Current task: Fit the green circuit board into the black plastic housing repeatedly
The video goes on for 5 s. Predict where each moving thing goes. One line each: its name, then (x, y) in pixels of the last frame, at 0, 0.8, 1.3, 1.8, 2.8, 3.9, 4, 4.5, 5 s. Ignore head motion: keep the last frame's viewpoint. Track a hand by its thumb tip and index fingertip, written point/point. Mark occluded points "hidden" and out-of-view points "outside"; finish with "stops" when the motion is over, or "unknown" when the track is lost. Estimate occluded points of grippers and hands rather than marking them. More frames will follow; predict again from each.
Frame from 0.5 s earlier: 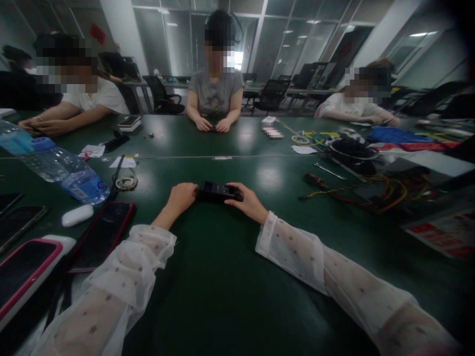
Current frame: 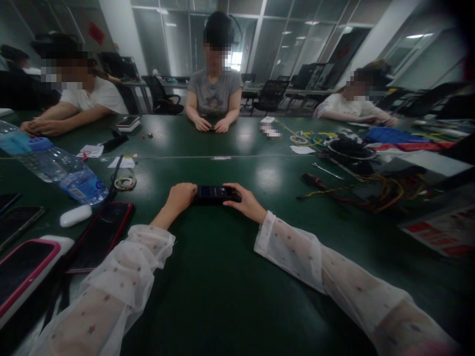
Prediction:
black plastic housing: (219, 195) (218, 195) (218, 195) (218, 195) (244, 172) (243, 179) (243, 179) (243, 179) (221, 183)
right hand: (224, 203)/(223, 186) (224, 204)/(224, 185) (223, 203)/(223, 186) (224, 203)/(223, 186) (243, 183)/(256, 171) (243, 185)/(258, 172) (242, 186)/(257, 172) (241, 186)/(251, 178) (230, 195)/(233, 177)

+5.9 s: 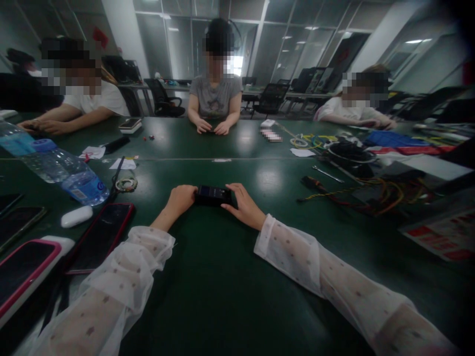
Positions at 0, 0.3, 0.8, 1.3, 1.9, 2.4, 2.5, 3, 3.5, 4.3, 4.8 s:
black plastic housing: (216, 196) (216, 196) (214, 197) (215, 197) (219, 196) (218, 197) (218, 198) (218, 198) (218, 198) (220, 195) (238, 177)
right hand: (224, 206)/(224, 186) (226, 202)/(227, 192) (228, 201)/(229, 199) (224, 205)/(226, 189) (224, 207)/(226, 190) (224, 207)/(224, 189) (224, 207)/(224, 188) (224, 207)/(224, 188) (224, 207)/(224, 188) (225, 204)/(226, 187) (239, 188)/(249, 177)

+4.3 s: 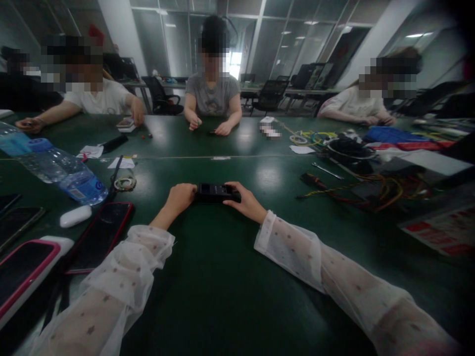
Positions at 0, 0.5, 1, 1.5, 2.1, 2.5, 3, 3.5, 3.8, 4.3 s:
black plastic housing: (220, 193) (237, 175) (241, 177) (244, 179) (244, 179) (243, 180) (225, 180) (218, 190) (216, 195) (218, 195)
right hand: (225, 202)/(225, 185) (238, 185)/(248, 174) unknown

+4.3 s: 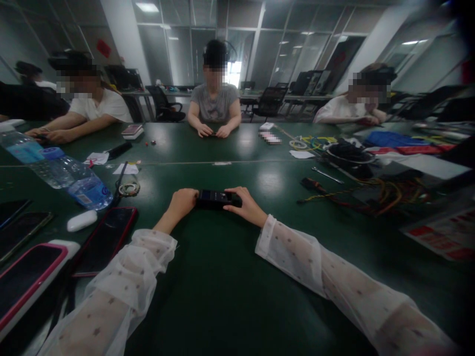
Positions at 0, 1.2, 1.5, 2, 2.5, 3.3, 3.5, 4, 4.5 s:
black plastic housing: (219, 200) (220, 199) (220, 200) (220, 200) (220, 200) (220, 198) (220, 198) (219, 199) (225, 183)
right hand: (225, 208)/(225, 191) (225, 209)/(226, 193) (225, 209)/(225, 193) (225, 209)/(225, 193) (225, 209)/(226, 193) (226, 207)/(227, 192) (226, 208)/(227, 192) (225, 209)/(226, 192) (232, 195)/(238, 182)

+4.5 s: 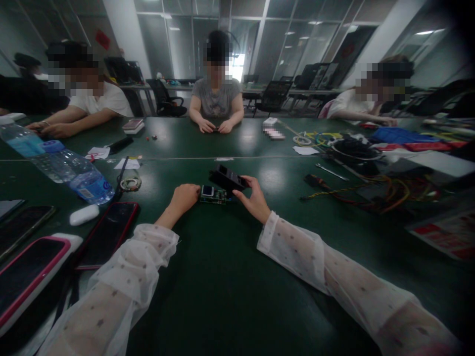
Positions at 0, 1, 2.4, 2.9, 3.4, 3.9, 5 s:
black plastic housing: (228, 179) (241, 182) (243, 182) (225, 184) (221, 193) stops
right hand: (234, 191)/(240, 178) (240, 189)/(244, 174) (244, 186)/(253, 177) (233, 195)/(238, 177) (227, 204)/(227, 187) (226, 205)/(226, 187) (229, 201)/(230, 186)

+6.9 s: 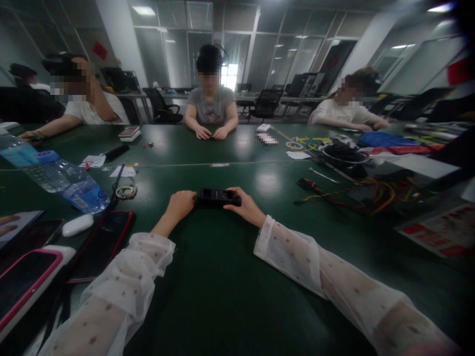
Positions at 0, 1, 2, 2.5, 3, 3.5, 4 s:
black plastic housing: (220, 198) (240, 186) (235, 188) (240, 183) (221, 191) (220, 199) (220, 199)
left hand: (194, 197)/(195, 202) (194, 197)/(194, 202) (193, 196)/(194, 203) (193, 196)/(194, 203) (193, 197)/(194, 203) (193, 197)/(195, 202) (191, 190)/(197, 190)
right hand: (225, 207)/(226, 192) (240, 192)/(250, 182) (234, 194)/(234, 182) (240, 190)/(249, 180) (228, 202)/(233, 186) (222, 209)/(225, 190) (224, 209)/(225, 193)

